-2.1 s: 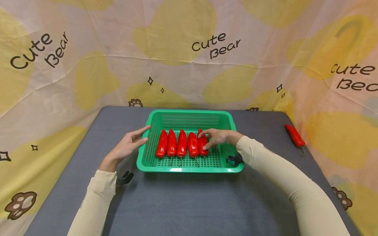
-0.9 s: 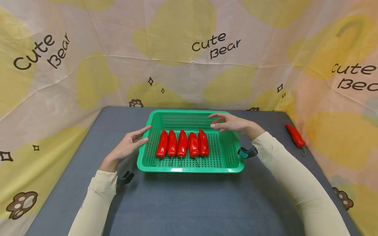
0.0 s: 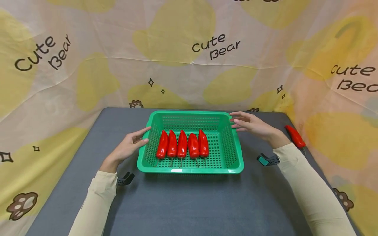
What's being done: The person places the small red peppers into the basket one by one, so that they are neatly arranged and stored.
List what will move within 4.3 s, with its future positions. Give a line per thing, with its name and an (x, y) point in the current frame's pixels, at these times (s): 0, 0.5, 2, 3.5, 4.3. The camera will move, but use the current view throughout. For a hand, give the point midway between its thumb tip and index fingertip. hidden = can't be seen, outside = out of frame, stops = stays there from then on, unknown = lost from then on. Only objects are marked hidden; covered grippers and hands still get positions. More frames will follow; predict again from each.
right hand: (230, 118) (245, 119) (280, 123) (293, 135) (285, 135)

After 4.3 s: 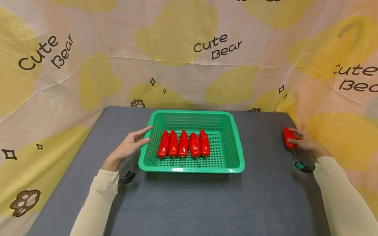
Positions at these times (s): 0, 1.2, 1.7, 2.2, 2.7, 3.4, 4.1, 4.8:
small red pepper: (289, 138) (279, 130) (271, 128) (258, 126) (249, 124) (239, 124) (233, 122) (225, 127)
right hand: (286, 135) (277, 127) (269, 125) (257, 123) (247, 122) (237, 122) (232, 119) (223, 124)

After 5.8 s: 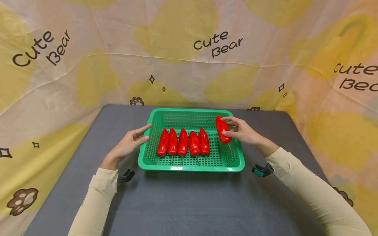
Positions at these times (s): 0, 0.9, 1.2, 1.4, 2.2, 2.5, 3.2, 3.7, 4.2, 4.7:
small red pepper: (223, 130) (214, 140) stops
right hand: (219, 127) (217, 130) (218, 129) (218, 128) (226, 124) (231, 123) (237, 127) (236, 129) stops

